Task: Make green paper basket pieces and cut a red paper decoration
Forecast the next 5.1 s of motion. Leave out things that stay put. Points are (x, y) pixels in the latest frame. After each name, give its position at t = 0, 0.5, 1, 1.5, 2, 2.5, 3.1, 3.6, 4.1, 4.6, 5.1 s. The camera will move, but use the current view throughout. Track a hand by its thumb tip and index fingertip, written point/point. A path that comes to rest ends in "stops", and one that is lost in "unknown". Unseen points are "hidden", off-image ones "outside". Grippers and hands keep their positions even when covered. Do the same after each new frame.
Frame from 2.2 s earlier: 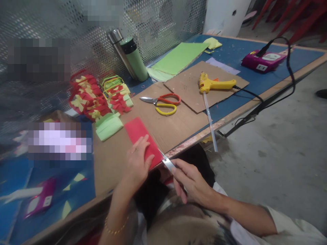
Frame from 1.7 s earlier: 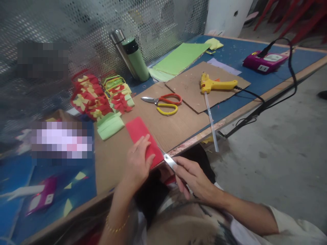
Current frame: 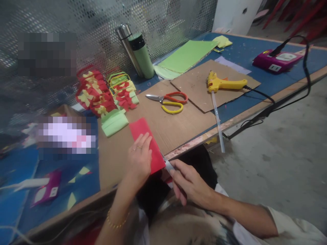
folded red paper: (148, 144) (148, 144) (148, 144) (148, 144) (148, 147) (139, 143) (125, 156) (130, 151) stops
flat metal knife: (170, 167) (169, 166) (169, 163) (168, 161) (175, 160) (175, 161) (178, 154) (181, 153) (177, 154) stops
left hand: (149, 150)/(152, 136) (149, 151)/(152, 137) (148, 150)/(152, 136) (148, 151)/(152, 136) (163, 172)/(155, 145) (126, 170)/(135, 168) (130, 164)/(134, 154) (139, 156)/(140, 149) stops
right hand: (167, 168)/(165, 176) (167, 170)/(166, 177) (170, 168)/(169, 176) (168, 166)/(167, 173) (179, 170)/(175, 175) (179, 170)/(173, 169) (185, 164)/(177, 157) (193, 158)/(181, 154) (187, 157)/(176, 154) stops

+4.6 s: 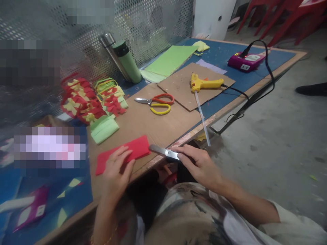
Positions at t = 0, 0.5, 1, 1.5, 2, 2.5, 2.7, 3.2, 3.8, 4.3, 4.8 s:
flat metal knife: (168, 153) (168, 153) (161, 154) (161, 160) (160, 161) (159, 162) (159, 163) (158, 165) (158, 167) (155, 168) (153, 169)
left hand: (131, 160)/(132, 152) (132, 160)/(132, 152) (129, 160)/(132, 153) (134, 159)/(139, 153) (134, 158)/(143, 148) stops
right hand: (178, 153)/(167, 153) (178, 154)/(166, 154) (169, 153)/(161, 154) (169, 158)/(159, 160) (166, 159)/(155, 162) (165, 161)/(153, 163) (165, 161)/(153, 165) (163, 163)/(150, 165) (163, 164)/(157, 165) (161, 164)/(156, 169) (159, 165)/(155, 171)

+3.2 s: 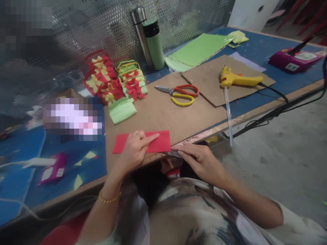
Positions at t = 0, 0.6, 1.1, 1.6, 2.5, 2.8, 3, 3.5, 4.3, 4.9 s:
folded red paper: (142, 142) (142, 142) (142, 142) (142, 142) (143, 143) (150, 143) stops
flat metal knife: (174, 153) (173, 154) (170, 155) (168, 156) (163, 158) (167, 156) (167, 156) (166, 158) (161, 159) (158, 160)
left hand: (147, 141)/(159, 135) (147, 142)/(159, 135) (147, 141)/(159, 135) (146, 141)/(158, 135) (122, 145)/(129, 136) (128, 152)/(133, 141) (132, 150)/(138, 142) (132, 149)/(144, 143) stops
right hand: (180, 152)/(166, 151) (179, 153)/(172, 153) (177, 152)/(171, 156) (174, 153)/(170, 158) (173, 159)/(167, 159) (179, 155)/(176, 157) (179, 154)/(175, 158) (177, 156)/(173, 162) (172, 157)/(170, 164) (170, 157)/(167, 164)

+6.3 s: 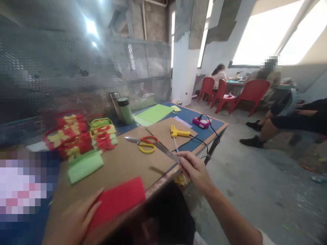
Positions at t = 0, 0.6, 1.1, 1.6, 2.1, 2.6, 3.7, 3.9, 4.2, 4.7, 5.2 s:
folded red paper: (113, 203) (118, 203) (116, 203) (122, 207) (112, 188) (124, 185) (126, 176) stops
flat metal knife: (169, 153) (144, 142) (129, 135) (138, 136) stops
left hand: (95, 203)/(102, 192) (91, 206)/(97, 202) (98, 206)/(97, 207) (103, 216)/(100, 219) (110, 186)/(110, 193) (103, 211)/(116, 203) (113, 202)/(116, 196) (115, 204)/(117, 195) (114, 204)/(118, 195) (115, 202)/(119, 195) (115, 199)/(117, 185)

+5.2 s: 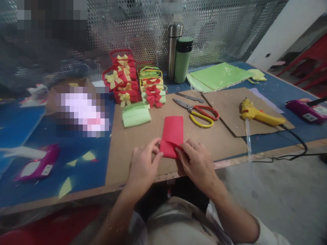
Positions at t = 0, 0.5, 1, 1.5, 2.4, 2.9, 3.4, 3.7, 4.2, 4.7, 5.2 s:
folded red paper: (172, 137) (172, 137) (172, 136) (171, 136) (171, 135) (172, 134) (172, 135) (173, 135) (173, 136) (173, 138) (169, 152)
left hand: (157, 153)/(160, 142) (157, 151)/(160, 142) (158, 150)/(161, 145) (159, 150)/(160, 146) (159, 150)/(160, 147) (159, 149)/(160, 146) (160, 149)/(161, 147) (162, 152)/(163, 153) (168, 160)/(168, 156) (176, 168)/(170, 153) (165, 178)/(154, 162)
right hand: (177, 147)/(179, 156) (176, 145)/(179, 153) (177, 145)/(179, 153) (177, 145)/(178, 152) (176, 145)/(176, 149) (168, 165)/(165, 155) (169, 168)/(167, 155) (169, 166)/(168, 156) (173, 169)/(169, 158) (171, 177)/(172, 161) (158, 188)/(156, 168)

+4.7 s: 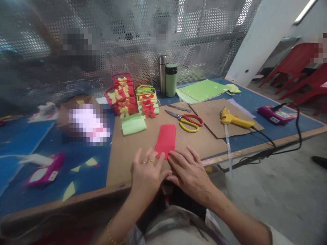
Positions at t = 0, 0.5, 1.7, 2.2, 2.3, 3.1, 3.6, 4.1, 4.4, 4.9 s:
folded red paper: (166, 142) (162, 154) (155, 171) (152, 175) (152, 174) (152, 162) (148, 159) (148, 158) stops
left hand: (169, 168)/(164, 155) (159, 175)/(150, 164) (136, 173)/(147, 166) (145, 184)/(152, 172) (146, 179)/(153, 169) (153, 189)/(152, 172) (146, 166)/(146, 157) (149, 168)/(149, 160) (148, 168)/(150, 163) (149, 168)/(152, 163)
right hand: (165, 176)/(165, 162) (153, 186)/(152, 169) (173, 181)/(164, 177) (168, 183)/(156, 179) (168, 183)/(155, 177) (163, 172)/(157, 170) (155, 160)/(160, 162) (157, 158)/(161, 155) (155, 157)/(160, 155) (159, 167)/(155, 164)

